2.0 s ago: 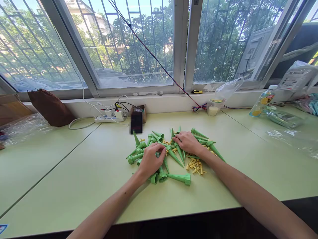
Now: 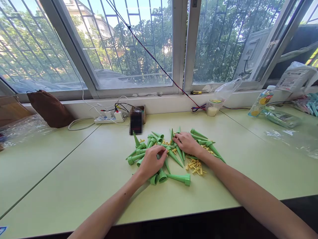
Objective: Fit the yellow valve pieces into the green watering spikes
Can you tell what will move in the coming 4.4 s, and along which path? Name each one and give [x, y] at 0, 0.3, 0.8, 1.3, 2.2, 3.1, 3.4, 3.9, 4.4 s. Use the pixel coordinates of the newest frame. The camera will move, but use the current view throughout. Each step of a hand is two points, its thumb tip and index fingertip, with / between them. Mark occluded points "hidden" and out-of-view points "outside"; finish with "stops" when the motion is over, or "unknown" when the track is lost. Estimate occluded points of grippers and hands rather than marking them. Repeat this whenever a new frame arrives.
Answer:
green watering spike: [179, 151] [179, 151] [179, 151] [179, 151] [179, 151] [179, 151] [180, 152] [176, 147] [175, 143]

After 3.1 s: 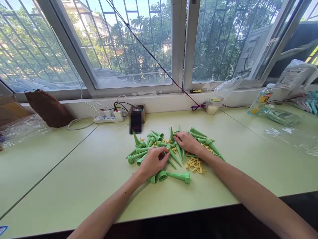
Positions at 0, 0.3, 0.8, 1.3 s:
green watering spike: [179, 150] [179, 151] [176, 146] [174, 142]
left hand: [169, 153]/[169, 157] [168, 153]/[169, 157] [167, 150]/[167, 155] [164, 147]/[165, 150]

